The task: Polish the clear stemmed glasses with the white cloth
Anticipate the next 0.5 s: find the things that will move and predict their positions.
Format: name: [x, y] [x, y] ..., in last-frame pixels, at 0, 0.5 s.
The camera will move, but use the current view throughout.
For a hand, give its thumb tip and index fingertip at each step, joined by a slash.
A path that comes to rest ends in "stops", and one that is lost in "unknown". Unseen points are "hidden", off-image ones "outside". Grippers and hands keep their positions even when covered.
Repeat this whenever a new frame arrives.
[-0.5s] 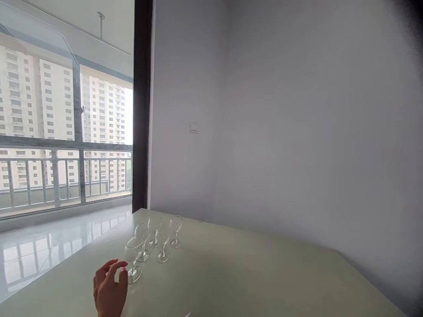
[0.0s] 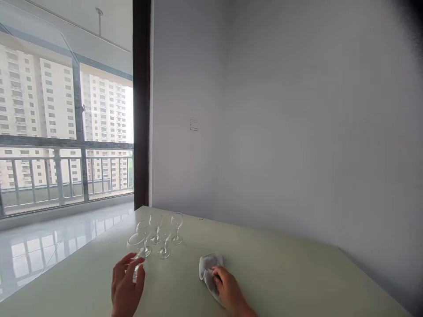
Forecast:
white cloth: [211, 271] [226, 297]
left hand: [141, 265]/[143, 261] [217, 274]/[219, 279]
right hand: [211, 277]/[211, 278] [245, 273]/[236, 288]

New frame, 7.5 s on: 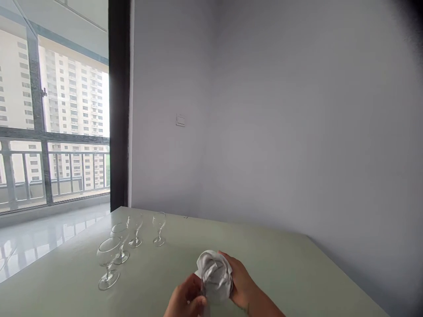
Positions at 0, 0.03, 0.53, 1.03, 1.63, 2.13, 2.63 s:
white cloth: [215, 275] [214, 273] [194, 269] [197, 292] [200, 313] [200, 302] [210, 294]
clear stemmed glass: [208, 284] [207, 283] [189, 263] [187, 273] [190, 279] [187, 278] [189, 285]
left hand: [205, 295]/[200, 297] [203, 289]/[199, 293] [192, 274]/[194, 275] [196, 277]/[191, 256] [198, 287]/[192, 260] [200, 282]/[186, 264] [205, 290]/[189, 274]
right hand: [215, 251]/[220, 270] [215, 252]/[217, 272] [196, 269]/[191, 262] [200, 281]/[196, 301] [203, 314]/[199, 309] [203, 312]/[201, 300] [210, 304]/[210, 292]

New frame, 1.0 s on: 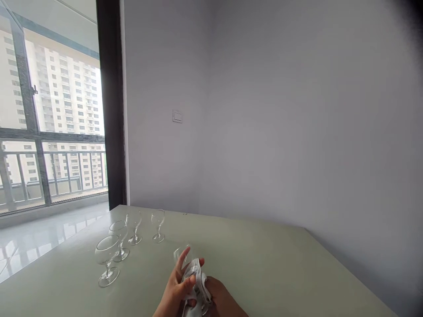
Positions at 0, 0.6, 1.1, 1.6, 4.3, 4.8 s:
white cloth: [196, 287] [199, 307] [198, 297] [209, 289] hidden hidden
clear stemmed glass: [185, 269] [190, 275] [185, 277] [187, 290] [261, 239] [273, 237]
left hand: [194, 272]/[190, 252] [196, 282]/[190, 256] [199, 278]/[185, 260] [203, 285]/[187, 270] unknown
right hand: [199, 276]/[194, 296] [201, 308]/[198, 304] [202, 306]/[200, 295] [209, 298]/[208, 287] [252, 247]/[251, 249] [266, 244]/[269, 247]

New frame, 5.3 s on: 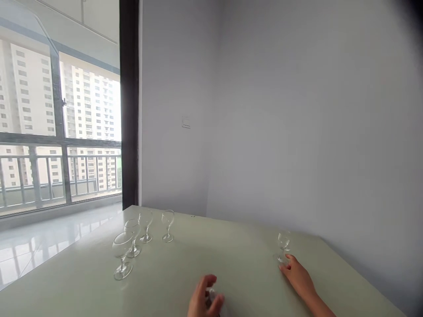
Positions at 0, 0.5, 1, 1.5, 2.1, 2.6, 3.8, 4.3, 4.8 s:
white cloth: [217, 305] [217, 305] [210, 301] [250, 282] [228, 276] [234, 284] [247, 285] [242, 282] [256, 273]
clear stemmed glass: [168, 225] [168, 225] [175, 236] [198, 251] [209, 272] [224, 279] [230, 293] [224, 280] [229, 281]
left hand: [215, 286]/[210, 275] [171, 226]/[163, 223] [180, 233]/[178, 234] [204, 259]/[196, 255] [205, 278]/[201, 258] [217, 283]/[218, 263] [220, 282]/[217, 309] [219, 291]/[216, 284] [220, 282]/[231, 310]
right hand: [283, 264]/[285, 256] [263, 295]/[267, 313] [212, 303]/[216, 307] [246, 259]/[252, 271] [220, 284]/[212, 267] [223, 285]/[220, 285] [242, 309]/[236, 300] [237, 301]/[230, 287] [254, 281]/[240, 279]

